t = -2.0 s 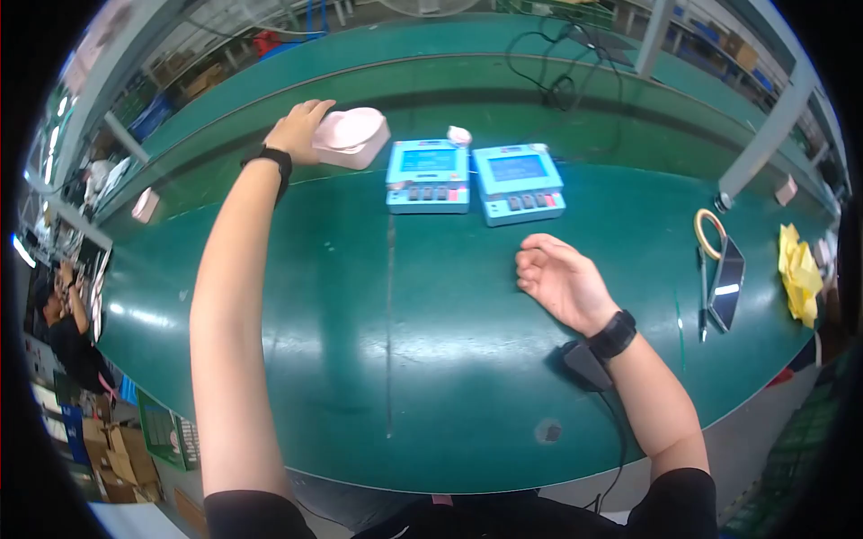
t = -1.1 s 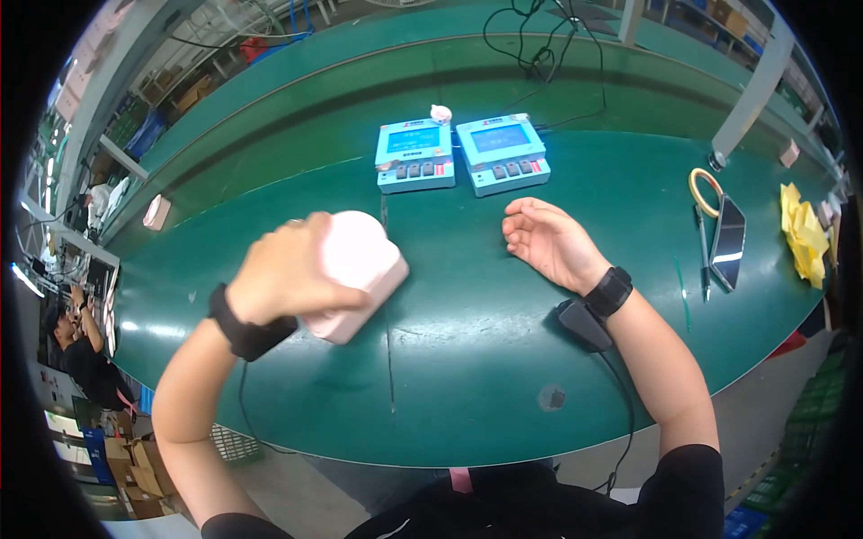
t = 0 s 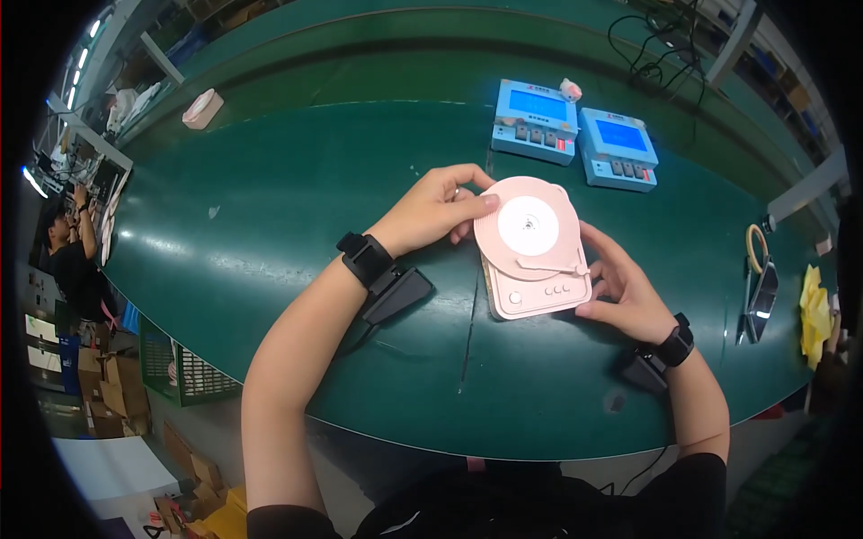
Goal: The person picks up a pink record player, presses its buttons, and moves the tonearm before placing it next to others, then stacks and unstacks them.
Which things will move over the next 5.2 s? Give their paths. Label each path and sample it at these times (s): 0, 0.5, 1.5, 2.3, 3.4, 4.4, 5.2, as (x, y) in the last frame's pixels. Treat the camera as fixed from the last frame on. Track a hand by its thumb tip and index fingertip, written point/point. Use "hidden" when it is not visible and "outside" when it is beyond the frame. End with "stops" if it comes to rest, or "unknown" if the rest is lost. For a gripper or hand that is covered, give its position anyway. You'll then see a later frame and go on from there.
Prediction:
left hand: (498, 202)/(498, 199) (495, 182)/(508, 184) (502, 181)/(517, 175) (501, 185)/(514, 180) unknown
right hand: (575, 314)/(580, 222) (589, 306)/(586, 227) (591, 294)/(591, 213) (589, 300)/(586, 222) (588, 301)/(585, 224) (594, 295)/(588, 232) (596, 295)/(585, 238)

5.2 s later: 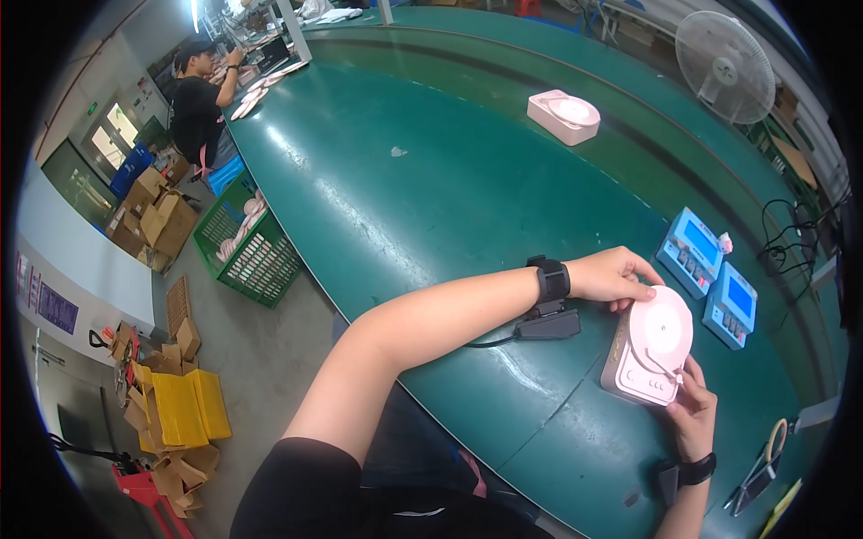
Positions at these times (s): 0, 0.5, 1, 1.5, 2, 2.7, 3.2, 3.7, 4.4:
pink record player: (564, 116) (564, 116) (564, 116) (564, 116) (648, 169) (607, 258) (613, 266) stops
left hand: (655, 296)/(661, 289) (650, 309)/(661, 289) (643, 326)/(662, 295) (653, 284)/(679, 228) (611, 165)/(653, 145) (570, 258)/(575, 207) (565, 275)/(580, 231) (566, 271)/(581, 229) (574, 274)/(587, 231)
right hand: (667, 406)/(679, 361) (665, 412)/(675, 367) (668, 416)/(679, 379) (653, 423)/(667, 379) (645, 409)/(657, 370) (663, 387)/(688, 331) (660, 395)/(688, 333) (656, 391)/(686, 332) (635, 424)/(636, 396)

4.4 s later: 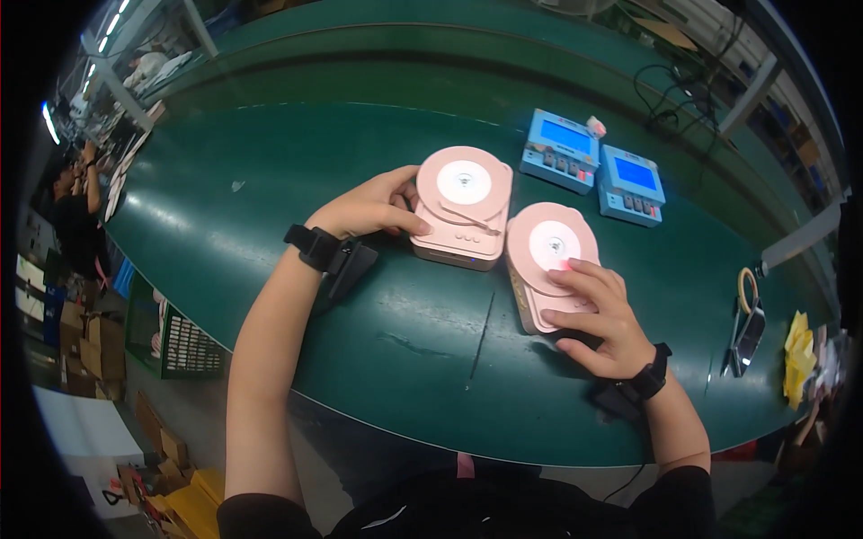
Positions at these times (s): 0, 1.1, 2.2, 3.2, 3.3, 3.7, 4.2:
pink record player: (552, 267) (558, 272) (563, 278) (569, 275) (570, 277) (567, 280) (647, 265)
left hand: (426, 229)/(430, 179) (397, 156)/(410, 150) (267, 122)/(255, 113) (362, 176)/(357, 170) (356, 174)/(352, 167) (264, 149)/(272, 144) (272, 144)/(279, 139)
right hand: (564, 349)/(548, 322) (575, 332)/(570, 314) (572, 345)/(578, 330) (577, 344)/(587, 329) (576, 344)/(586, 329) (574, 353)/(582, 329) (697, 313)/(685, 266)

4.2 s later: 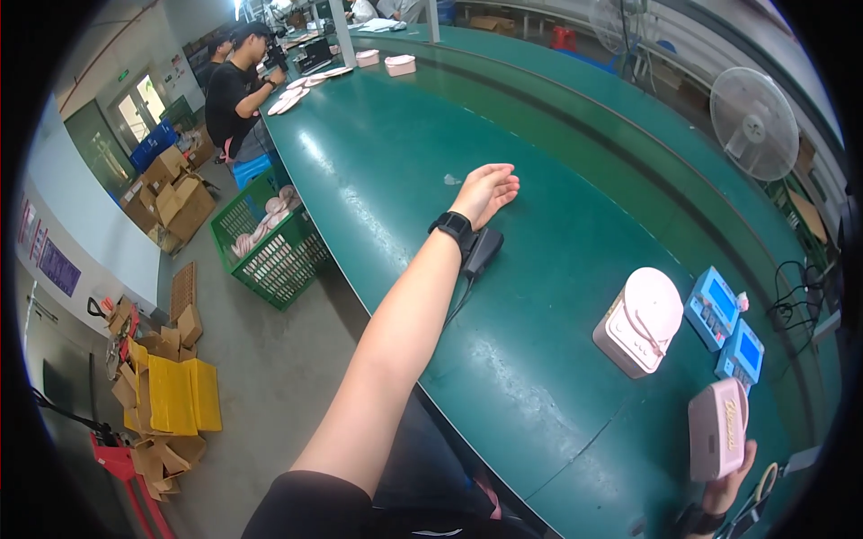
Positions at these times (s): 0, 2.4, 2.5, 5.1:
pink record player: (717, 429) (805, 412) (805, 412) hidden
pink record player: (638, 321) (638, 321) (638, 321) (647, 387)
right hand: (734, 479)/(745, 440) (684, 385)/(722, 316) (632, 372)/(672, 299) (670, 421)/(677, 381)

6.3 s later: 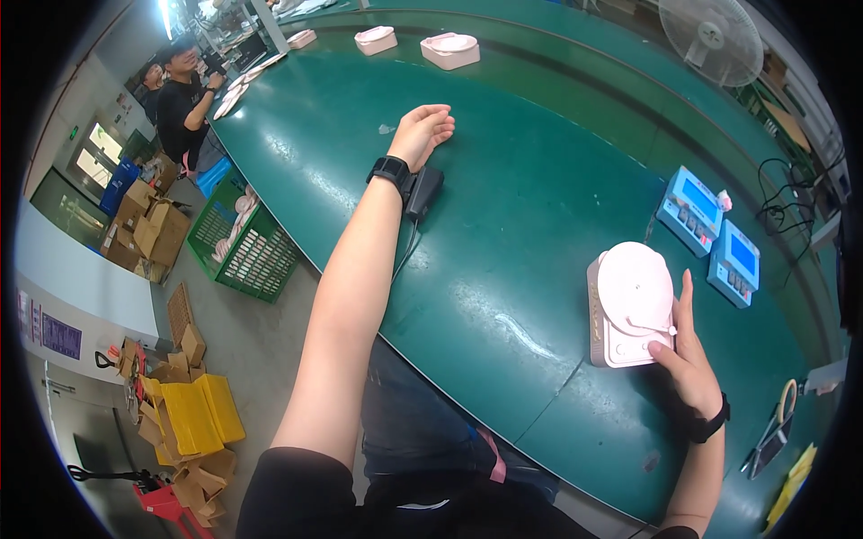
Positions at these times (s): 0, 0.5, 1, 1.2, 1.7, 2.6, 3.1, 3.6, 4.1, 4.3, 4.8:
pink record player: (631, 305) (633, 301) (636, 308) (635, 306) (635, 304) (632, 307) (628, 301) (631, 308) (632, 300) (622, 308) (617, 316)
pink record player: (449, 50) (449, 50) (449, 50) (449, 50) (449, 50) (449, 50) (449, 50) (449, 50) (449, 50) (449, 50) (593, 123)
left hand: (442, 110)/(449, 108) (428, 104)/(435, 99) (421, 107)/(428, 103) (423, 104)/(429, 101) (431, 107)/(437, 105) (457, 116)/(463, 113) (456, 111)/(460, 109) (453, 114)/(459, 111) (428, 106)/(435, 102) (477, 99)/(478, 91) (616, 140)/(673, 128)
right hand: (651, 345)/(681, 272) (649, 345)/(677, 266) (639, 355)/(676, 269) (640, 351)/(680, 264) (612, 406)/(624, 360) (617, 401)/(626, 364) (628, 388)/(635, 348) (627, 401)/(630, 364) (623, 397)/(627, 361) (610, 397)/(613, 362) (618, 382)/(623, 369)

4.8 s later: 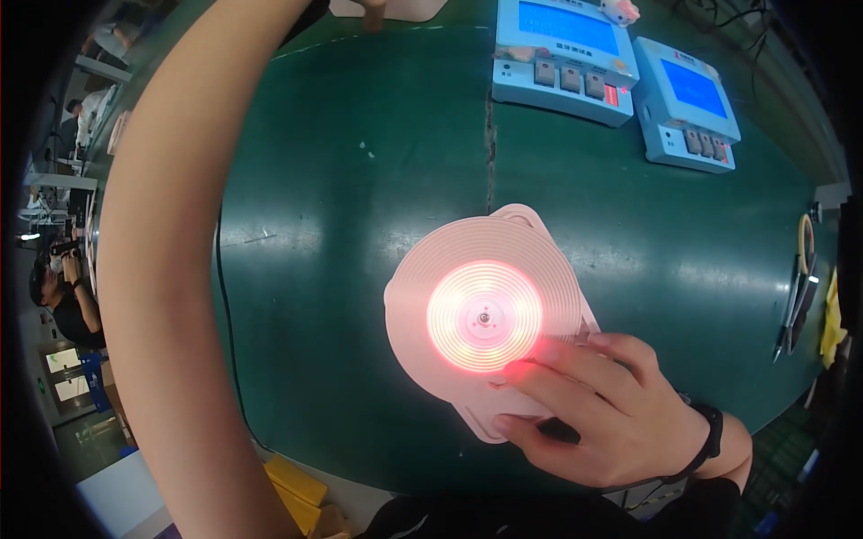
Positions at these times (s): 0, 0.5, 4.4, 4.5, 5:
pink record player: (488, 326) (501, 317) hidden hidden (786, 130)
pink record player: (391, 8) (275, 14) (363, 322) (370, 315) (357, 327)
pink record player: (105, 163) (105, 163) (265, 210) (271, 204) (261, 212)
left hand: (365, 30)/outside (379, 27)/outside (376, 272)/(267, 234) (377, 272)/(268, 233) (373, 277)/(265, 239)
right hand: (527, 425)/(520, 418) (540, 390)/(533, 383) unknown

